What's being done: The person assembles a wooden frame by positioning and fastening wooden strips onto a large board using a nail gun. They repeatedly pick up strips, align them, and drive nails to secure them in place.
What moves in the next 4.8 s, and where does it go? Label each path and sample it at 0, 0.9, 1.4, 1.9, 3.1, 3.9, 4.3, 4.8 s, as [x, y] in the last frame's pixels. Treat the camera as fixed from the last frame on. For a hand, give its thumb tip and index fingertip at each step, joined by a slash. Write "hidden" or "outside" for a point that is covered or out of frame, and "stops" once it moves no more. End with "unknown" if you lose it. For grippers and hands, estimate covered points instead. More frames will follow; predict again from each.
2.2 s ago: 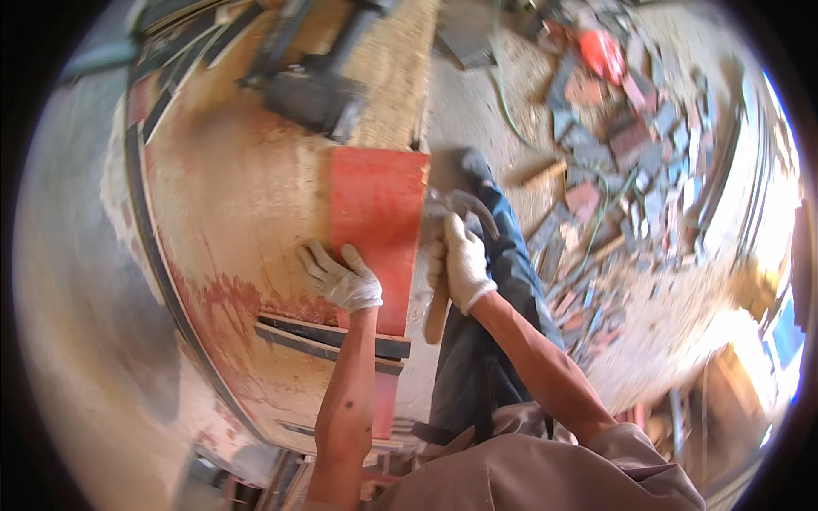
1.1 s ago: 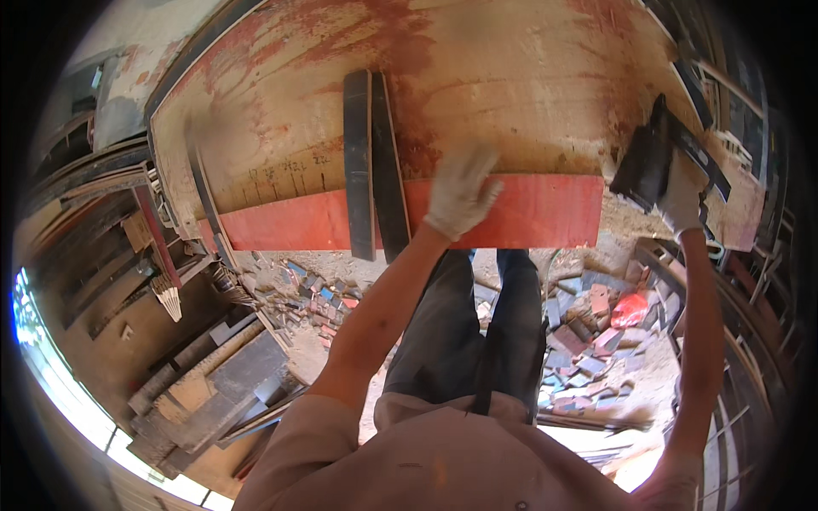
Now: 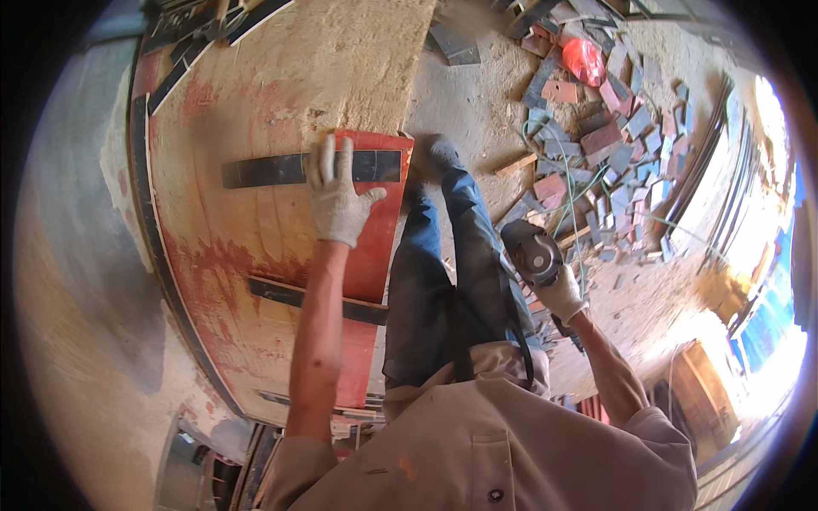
black pneumatic nail gun: [534, 258] [505, 249] [484, 242] [458, 225] [445, 230] [442, 216] [408, 198] [416, 187]
black-faced plywood strip: [311, 169] [316, 150] [317, 149] [317, 150] [326, 149] [317, 147] [314, 145] [290, 143]
left hand: [380, 189]/[344, 139] [362, 174]/[373, 131] [364, 175]/[374, 133] [366, 175]/[375, 133] [370, 172]/[378, 132] [328, 172]/[326, 123] [325, 169]/[322, 119] [312, 156]/[317, 117]
right hand: [530, 277]/[538, 272] [499, 280]/[506, 263] [476, 274]/[487, 259] [456, 253]/[465, 209] [438, 259]/[446, 216] [436, 250]/[434, 219] [402, 235]/[402, 203] [405, 236]/[404, 210]

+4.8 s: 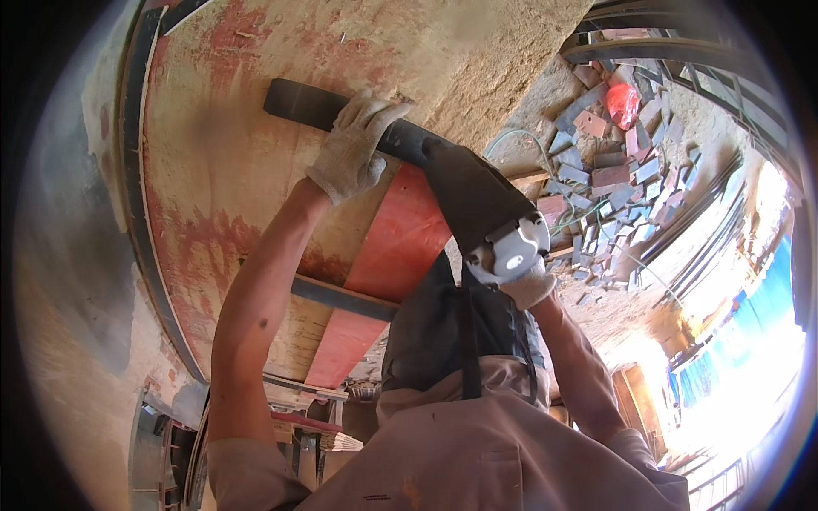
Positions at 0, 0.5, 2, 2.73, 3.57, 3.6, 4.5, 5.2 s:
black pneumatic nail gun: [486, 215] [494, 216] [591, 240] [540, 269] [335, 379] [323, 381] [282, 400] [304, 406]
black-faced plywood strip: [366, 124] [368, 124] [377, 136] [377, 136] [377, 136] [377, 136] hidden hidden
black-faced plywood strip: [325, 294] [325, 294] [325, 294] [313, 390] [292, 396] [294, 406] [336, 365] [326, 367]
left hand: [384, 147]/[406, 104] [376, 144]/[409, 104] [380, 206]/[330, 207] [341, 382]/[347, 372] [336, 393]/[326, 384] [336, 404]/[329, 393] [340, 358]/[332, 357] [326, 362]/[319, 361]
right hand: [465, 263]/[469, 236] [478, 269]/[481, 249] [577, 275]/[575, 265] [540, 283]/[540, 279] [354, 382]/[348, 379] [341, 384]/[338, 380] [294, 402]/[293, 401] [300, 406]/[301, 402]

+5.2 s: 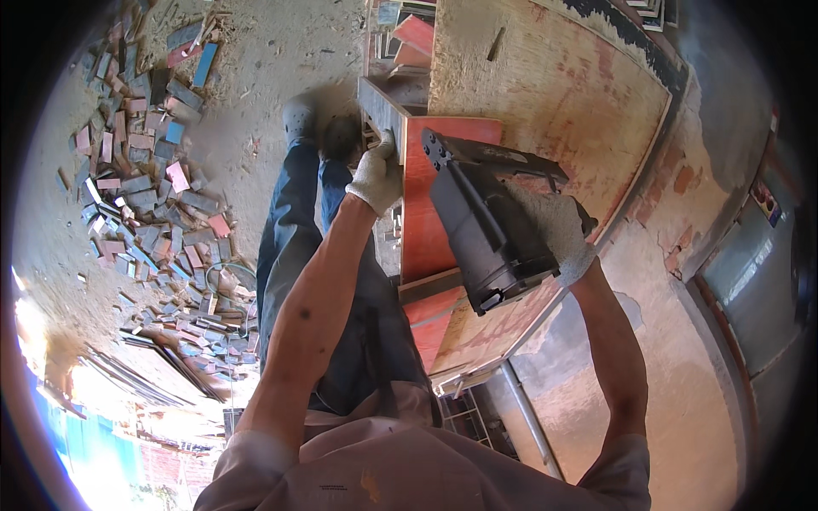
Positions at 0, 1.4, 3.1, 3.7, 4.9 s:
black pneumatic nail gun: [492, 224] [487, 207] [546, 229] [548, 290] [530, 106]
black-faced plywood strip: [385, 115] [387, 116] [302, 74] [559, 133] [558, 135]
left hand: [387, 133]/[405, 124] [395, 138]/[413, 132] [333, 156]/[333, 152] [504, 192]/[528, 160] outside
right hand: [502, 224]/[496, 183] [501, 214]/[490, 171] [556, 241]/[527, 217] [537, 296]/[534, 288] [512, 125]/[497, 129]

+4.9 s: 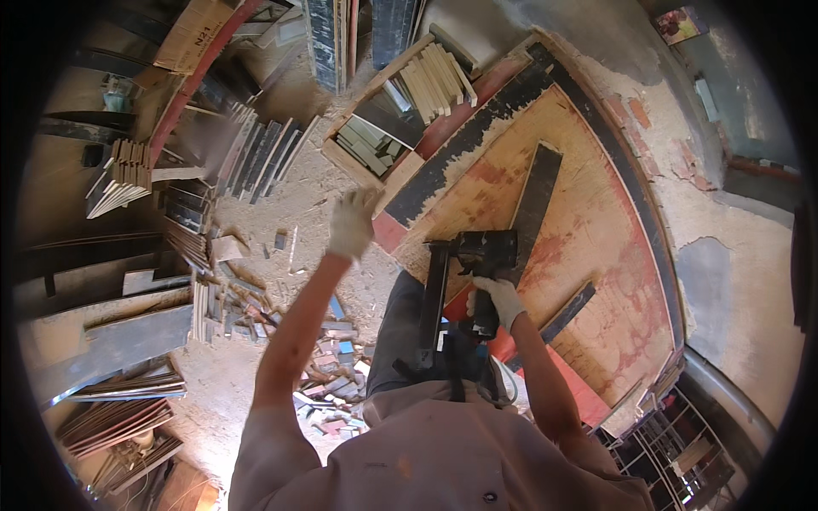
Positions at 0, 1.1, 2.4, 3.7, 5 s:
black pneumatic nail gun: [470, 271] [473, 270] [473, 270] [472, 275] [587, 357]
black-faced plywood strip: [528, 220] [528, 220] [528, 220] [528, 220] [520, 244]
silver strip of nails: hidden [384, 133] [439, 319] [443, 269] hidden
silver strip of nails: hidden [345, 197] [410, 312] [434, 303] hidden
left hand: [367, 210]/[380, 192] [341, 208]/[355, 196] [399, 292]/[421, 294] [441, 347]/[411, 321] [512, 332]/[487, 309]
right hand: [477, 280]/[475, 285] [400, 144]/[402, 150] [445, 333]/[452, 313] [474, 266]/[469, 276] [576, 373]/[577, 383]

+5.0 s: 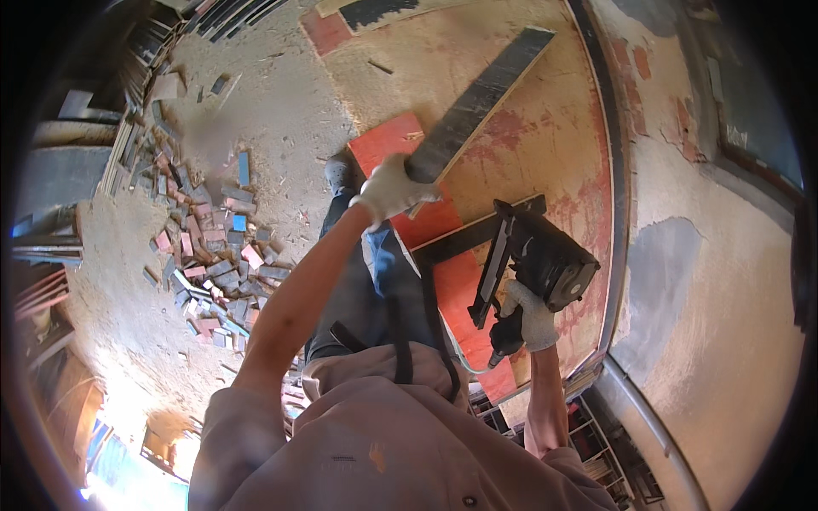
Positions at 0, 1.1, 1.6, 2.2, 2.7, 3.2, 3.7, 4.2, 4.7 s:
black pneumatic nail gun: [530, 266] [492, 174] [447, 177] [435, 175] [431, 186] [442, 185] stops
black-faced plywood strip: [473, 110] [363, 149] [369, 153] stops
left hand: [434, 194]/[408, 167] [363, 163]/[375, 153] [370, 164]/[376, 152] stops
right hand: [511, 282]/[509, 299] [478, 186]/[482, 180] [436, 171]/[419, 148] [421, 169]/[405, 144] [425, 177]/[405, 152] [436, 180]/[411, 150] [433, 175]/[408, 147] [438, 176]/[414, 149] [440, 180]/[419, 155]

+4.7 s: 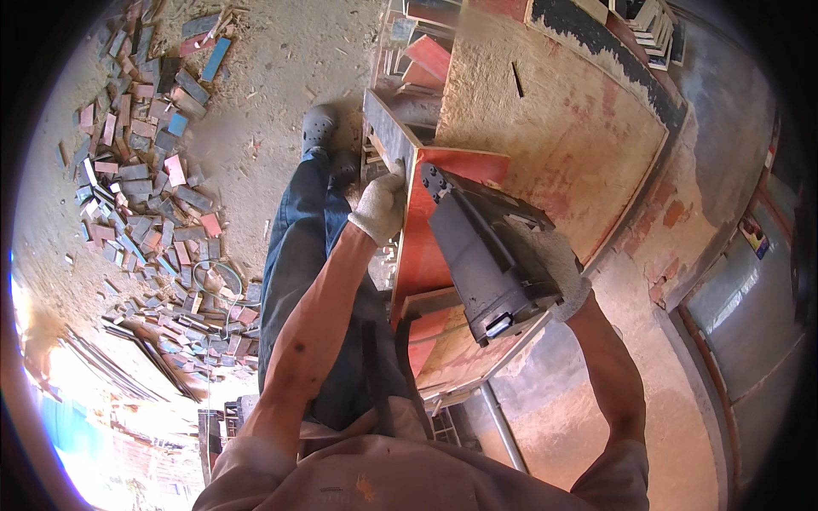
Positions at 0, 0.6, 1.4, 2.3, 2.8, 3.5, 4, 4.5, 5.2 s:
black pneumatic nail gun: [491, 253] [488, 262] [482, 267] [460, 241] [461, 247] [459, 257] [460, 281] [471, 287] [477, 284]
left hand: [403, 167]/[418, 158] [402, 168]/[417, 159] [385, 159]/[407, 157] [377, 161]/[398, 158] [379, 161]/[399, 160] [379, 162]/[399, 162] [359, 180]/[371, 175] [407, 176]/[386, 162] [383, 156]/[385, 159]
right hand: [502, 262]/[493, 217] [500, 263]/[495, 219] [474, 300]/[475, 271] [427, 265]/[428, 281] [415, 278]/[424, 284] [417, 283]/[419, 292] [428, 305]/[426, 295] [436, 309]/[441, 298] [442, 304]/[442, 307]

